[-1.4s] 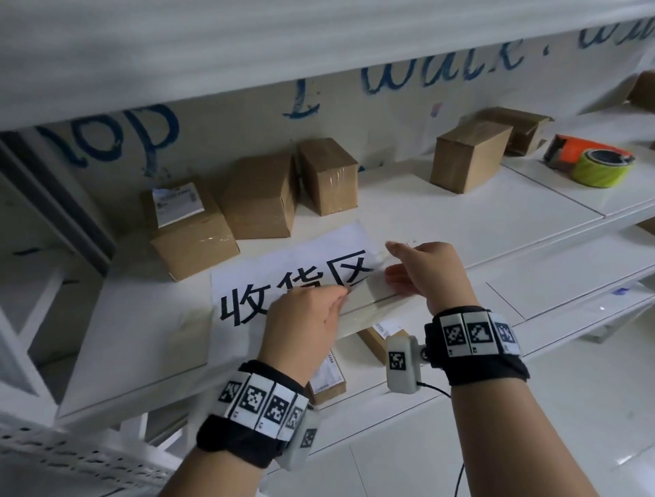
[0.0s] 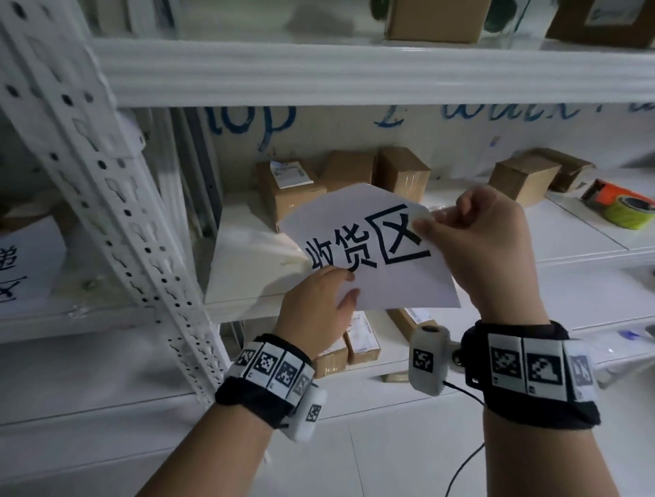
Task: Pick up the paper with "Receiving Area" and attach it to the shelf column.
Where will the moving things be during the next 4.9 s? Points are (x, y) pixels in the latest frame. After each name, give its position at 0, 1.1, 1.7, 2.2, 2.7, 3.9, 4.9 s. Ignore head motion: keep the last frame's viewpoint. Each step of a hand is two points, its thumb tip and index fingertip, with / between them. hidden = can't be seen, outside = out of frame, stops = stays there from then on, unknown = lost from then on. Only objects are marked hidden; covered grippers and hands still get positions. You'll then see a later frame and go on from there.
white paper sign printed 收货区 (Receiving Area): (366, 246) (278, 228) (206, 156) (45, 144) (36, 104) (70, 82) (71, 66)
left hand: (359, 288)/(356, 275) (243, 243)/(264, 245) (46, 228)/(51, 225) outside outside outside outside
right hand: (423, 224)/(463, 222) (302, 182)/(351, 171) (351, 118)/(393, 94) (192, 126)/(221, 99) (212, 81)/(234, 71) (247, 64)/(295, 63) (256, 50)/(298, 47)

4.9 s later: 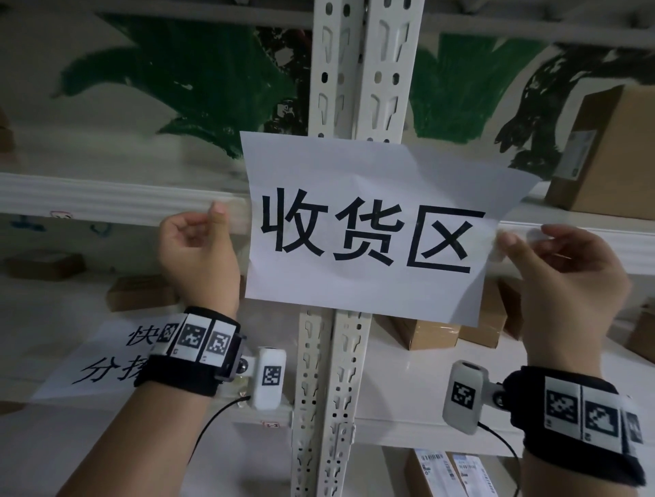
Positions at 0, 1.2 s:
left hand: (215, 203)/(202, 216) (223, 197)/(227, 187)
right hand: (511, 231)/(537, 229) (501, 232)/(507, 221)

